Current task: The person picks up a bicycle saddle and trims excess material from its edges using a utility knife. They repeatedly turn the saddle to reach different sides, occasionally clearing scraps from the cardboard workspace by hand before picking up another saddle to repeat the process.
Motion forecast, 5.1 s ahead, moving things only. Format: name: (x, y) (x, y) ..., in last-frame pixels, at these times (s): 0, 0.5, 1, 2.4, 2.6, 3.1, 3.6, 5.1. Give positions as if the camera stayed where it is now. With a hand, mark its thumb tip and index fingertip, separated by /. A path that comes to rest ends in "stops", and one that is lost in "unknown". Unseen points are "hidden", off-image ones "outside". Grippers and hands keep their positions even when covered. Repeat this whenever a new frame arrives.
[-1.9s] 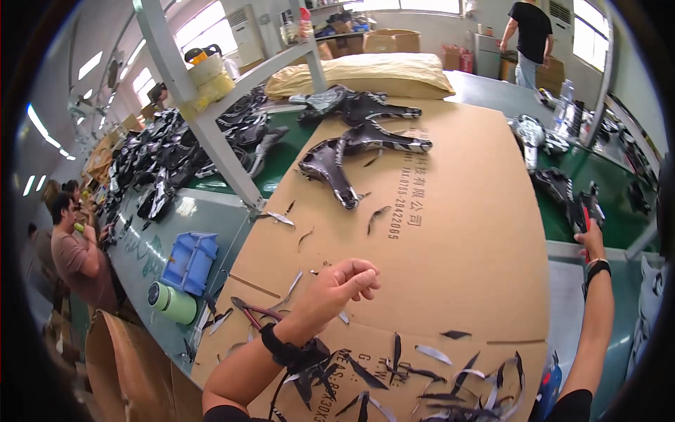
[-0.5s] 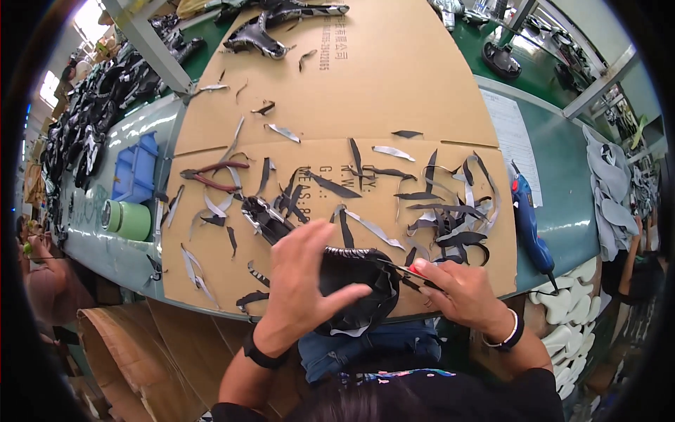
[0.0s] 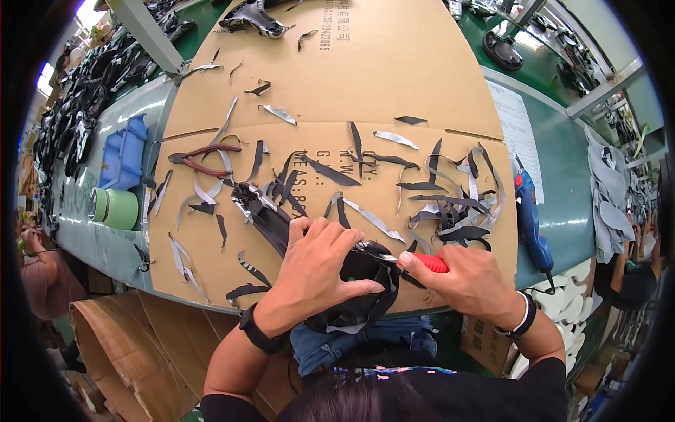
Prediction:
red utility knife: (420, 262) (419, 294) (398, 236) (421, 321) (429, 288) (401, 285) (401, 323) (490, 52)
black saddle with striped trim: (322, 269) (321, 270) (330, 277) (336, 269) (330, 249) (316, 259) (345, 284) (242, 19)
black saddle with patterned trim: (503, 51) (503, 51) (503, 51) (503, 51) (503, 51) (503, 51) (503, 51) (476, 35)
left hand: (376, 288)/(356, 239) (380, 289)/(357, 240) (384, 287)/(359, 247) (386, 244)/(376, 236) (356, 225)/(341, 190) (328, 257)/(321, 234) (364, 311)/(329, 293) (258, 23)/(263, 35)
right hand: (432, 280)/(401, 257) (413, 314)/(426, 275) (400, 265)/(407, 230) (415, 343)/(430, 301) (426, 309)/(432, 268) (397, 304)/(405, 261) (393, 342)/(406, 304) (487, 52)/(490, 52)

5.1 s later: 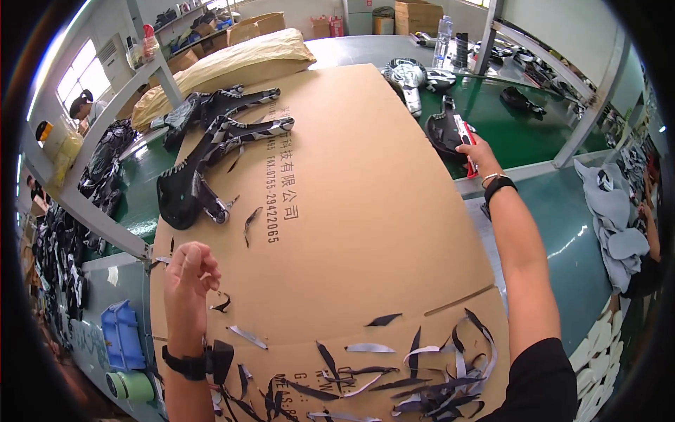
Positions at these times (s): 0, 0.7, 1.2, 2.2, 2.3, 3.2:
red utility knife: (465, 140) outside outside outside (406, 404) outside
black saddle with patterned trim: (446, 131) outside outside outside outside outside
left hand: (191, 246)/(204, 251) outside/(272, 402) outside/(328, 414) outside outside outside
right hand: (461, 143)/(465, 138) outside outside outside outside/(404, 399) outside

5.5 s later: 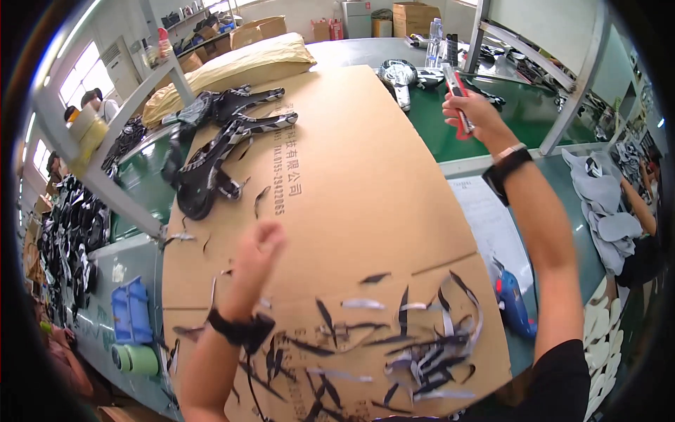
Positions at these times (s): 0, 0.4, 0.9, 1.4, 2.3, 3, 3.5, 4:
red utility knife: (458, 100) (399, 98) (417, 90) (453, 306) (399, 403) (355, 399) (390, 367) (411, 396)
black saddle with gray-white trim: (398, 79) (382, 78) (401, 98) (267, 322) (323, 416) outside outside outside
left hand: (280, 234)/(277, 224) (330, 300)/(319, 266) (331, 290)/(315, 252) (312, 340)/(306, 323) (365, 414)/(345, 381) (357, 421)/(332, 404) (355, 408)/(317, 392) (365, 403)/(366, 398)
right hand: (446, 99)/(448, 97) (389, 93)/(391, 95) (413, 79)/(404, 84) (436, 351)/(409, 321) (411, 414)/(393, 399) (365, 411)/(356, 388) (389, 389)/(392, 364) (409, 410)/(407, 383)

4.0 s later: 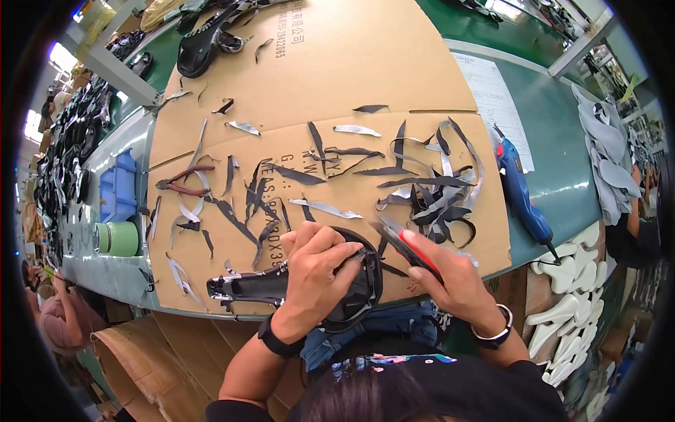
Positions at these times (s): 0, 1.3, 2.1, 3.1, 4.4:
red utility knife: (411, 251) (380, 270) (381, 241) (499, 3) (359, 195)
black saddle with gray-white trim: (311, 282) (306, 263) (336, 296) outside hidden
black saddle with white edges: (472, 6) (472, 6) (472, 6) (472, 6) (314, 219)
left hand: (357, 258)/(359, 249) (301, 268)/(299, 256) (341, 318)/(317, 309) (267, 54)/(271, 55) (260, 197)/(280, 161)
right hand: (407, 272)/(408, 229) (383, 295)/(381, 254) (372, 275)/(390, 224) (479, 2)/(479, 4) (399, 233)/(367, 184)

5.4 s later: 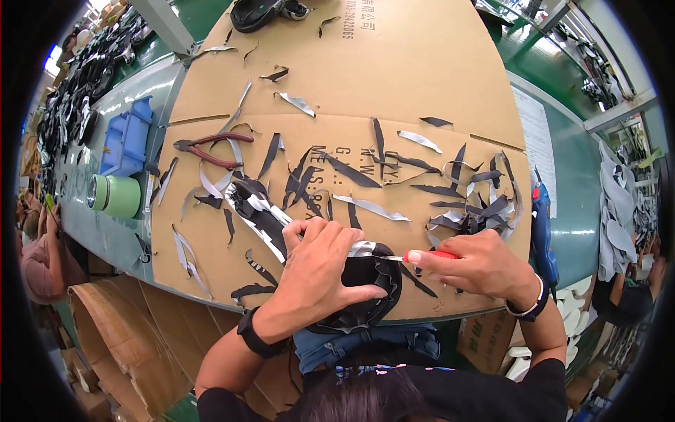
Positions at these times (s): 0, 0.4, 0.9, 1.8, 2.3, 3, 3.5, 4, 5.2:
red utility knife: (427, 256) (414, 280) (394, 244) (421, 270) (414, 329) (397, 300) (420, 345) (487, 199) hidden
black saddle with white edges: (316, 264) (317, 265) (311, 274) (330, 276) (331, 272) (311, 279) (333, 290) (316, 255) outside
left hand: (378, 293)/(359, 237) (380, 293)/(358, 239) (386, 293)/(371, 251) (386, 260)/(380, 255) (333, 238)/(338, 231) (316, 278)/(311, 254) (347, 328)/(321, 324) (296, 289)/(306, 268) (411, 109)/(398, 82)
right hand: (440, 275)/(410, 254) (424, 309)/(411, 277) (389, 271)/(409, 227) (426, 291)/(419, 254) (410, 350)/(417, 313) (395, 321)/(401, 282) (405, 359)/(419, 321) (452, 226)/(476, 184) (600, 42)/(590, 40)

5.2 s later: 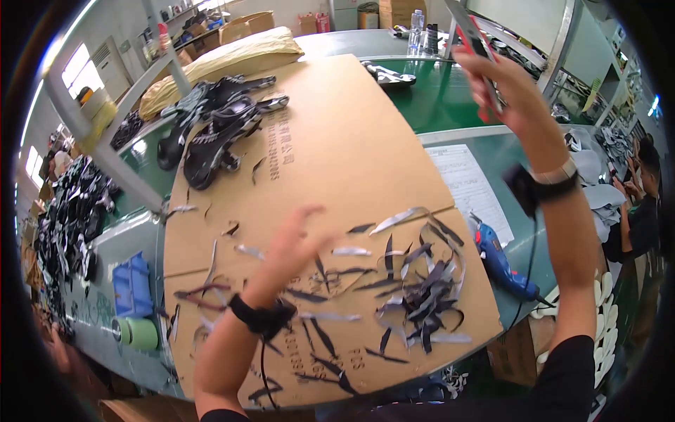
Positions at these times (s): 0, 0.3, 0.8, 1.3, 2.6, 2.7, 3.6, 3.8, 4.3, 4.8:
red utility knife: (477, 47) (407, 80) (410, 75) (359, 367) (402, 375) (407, 384) (383, 334) (397, 345) (412, 388) (368, 351)
black saddle with white nose: (390, 76) (381, 75) (393, 72) (321, 293) (325, 361) (323, 367) (327, 380) (329, 377) (331, 377) (304, 352)
left hand: (325, 234)/(314, 209) (352, 289)/(338, 244) (361, 292)/(344, 247) (238, 274)/(264, 266) (369, 372)/(349, 338) (369, 376)/(346, 345) (367, 352)/(359, 343) (362, 350)/(359, 348) (341, 347)/(335, 344) (301, 355)/(297, 336)
right hand: (458, 68)/(454, 69) (397, 78)/(400, 77) (405, 62)/(409, 66) (373, 350)/(358, 341) (403, 390)/(401, 362) (407, 396)/(407, 366) (381, 358)/(383, 322) (409, 359)/(393, 334) (414, 402)/(412, 371) (379, 366)/(366, 339)

